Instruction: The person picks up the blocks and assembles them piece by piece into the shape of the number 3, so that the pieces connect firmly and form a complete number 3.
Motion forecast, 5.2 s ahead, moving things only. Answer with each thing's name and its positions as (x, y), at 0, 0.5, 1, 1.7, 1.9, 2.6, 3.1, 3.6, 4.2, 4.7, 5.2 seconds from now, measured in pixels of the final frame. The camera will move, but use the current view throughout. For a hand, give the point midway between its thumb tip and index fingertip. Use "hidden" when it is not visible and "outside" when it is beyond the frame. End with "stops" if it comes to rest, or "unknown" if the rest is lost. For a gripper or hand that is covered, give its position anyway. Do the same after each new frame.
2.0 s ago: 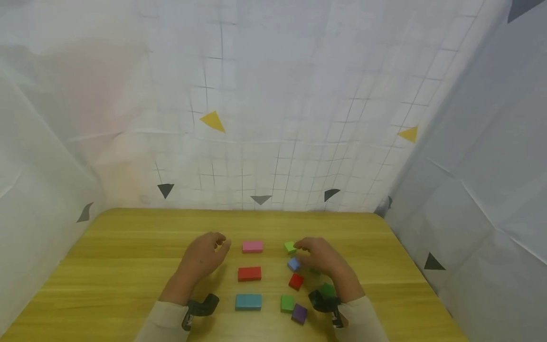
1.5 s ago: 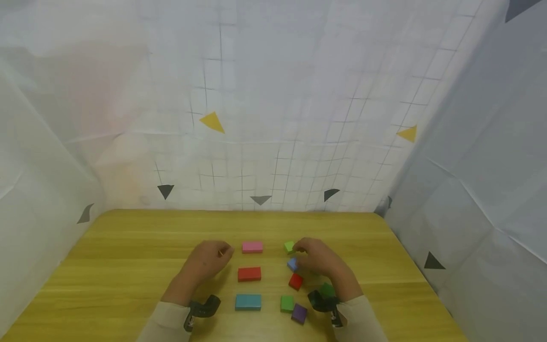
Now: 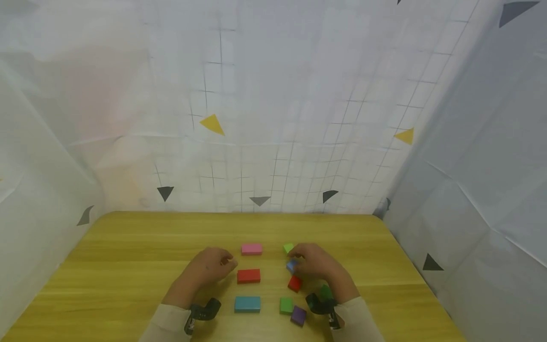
left hand: (241, 263) (245, 267) (245, 271) (249, 272) stops

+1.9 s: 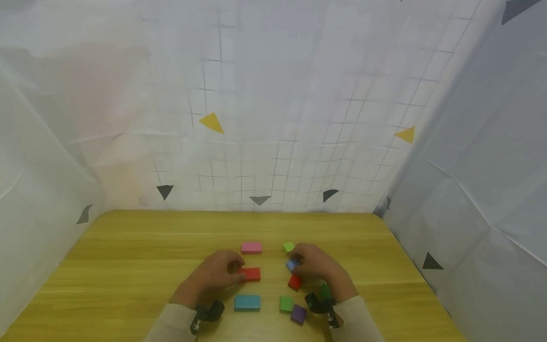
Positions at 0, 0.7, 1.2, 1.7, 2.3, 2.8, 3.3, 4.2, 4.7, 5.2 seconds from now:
right hand: (297, 265) (297, 266) (296, 266) (294, 267) (293, 268) (293, 269) (292, 270) (291, 271) stops

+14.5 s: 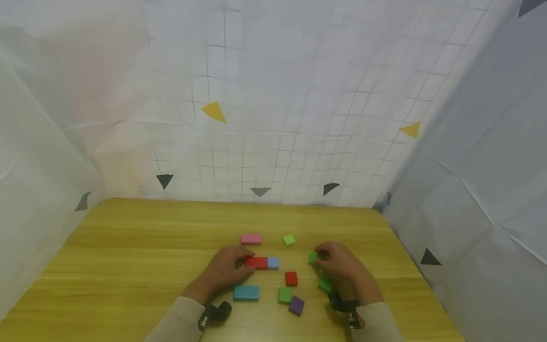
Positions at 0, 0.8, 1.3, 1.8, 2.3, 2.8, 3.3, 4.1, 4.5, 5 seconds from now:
green square block: (313, 258) (313, 258) (311, 256) (308, 255) (305, 256) (303, 255) (300, 255) (298, 255) (296, 255) (292, 255)
right hand: (320, 258) (321, 259) (317, 259) (313, 257) (313, 259) (312, 262) (310, 257) (307, 258) (305, 258) (302, 258)

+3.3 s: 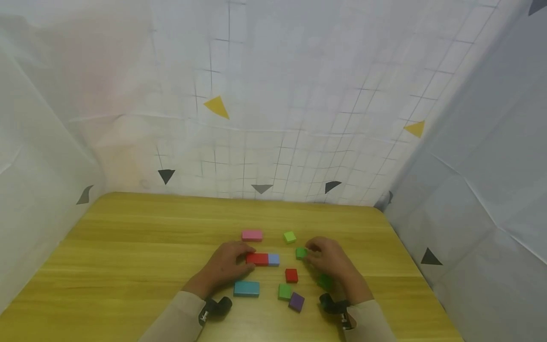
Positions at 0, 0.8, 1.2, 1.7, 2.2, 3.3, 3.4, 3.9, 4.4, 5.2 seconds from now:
green square block: (301, 253) (299, 253) (297, 253) (292, 253) (289, 251) (282, 250) stops
right hand: (311, 255) (308, 256) (306, 256) (302, 256) (299, 254) (291, 252) stops

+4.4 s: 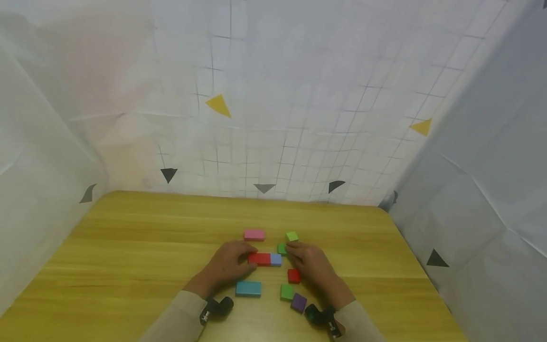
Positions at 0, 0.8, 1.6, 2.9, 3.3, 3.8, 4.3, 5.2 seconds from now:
right hand: (291, 251) (291, 252) (290, 252) (293, 250) (293, 263) (294, 276) stops

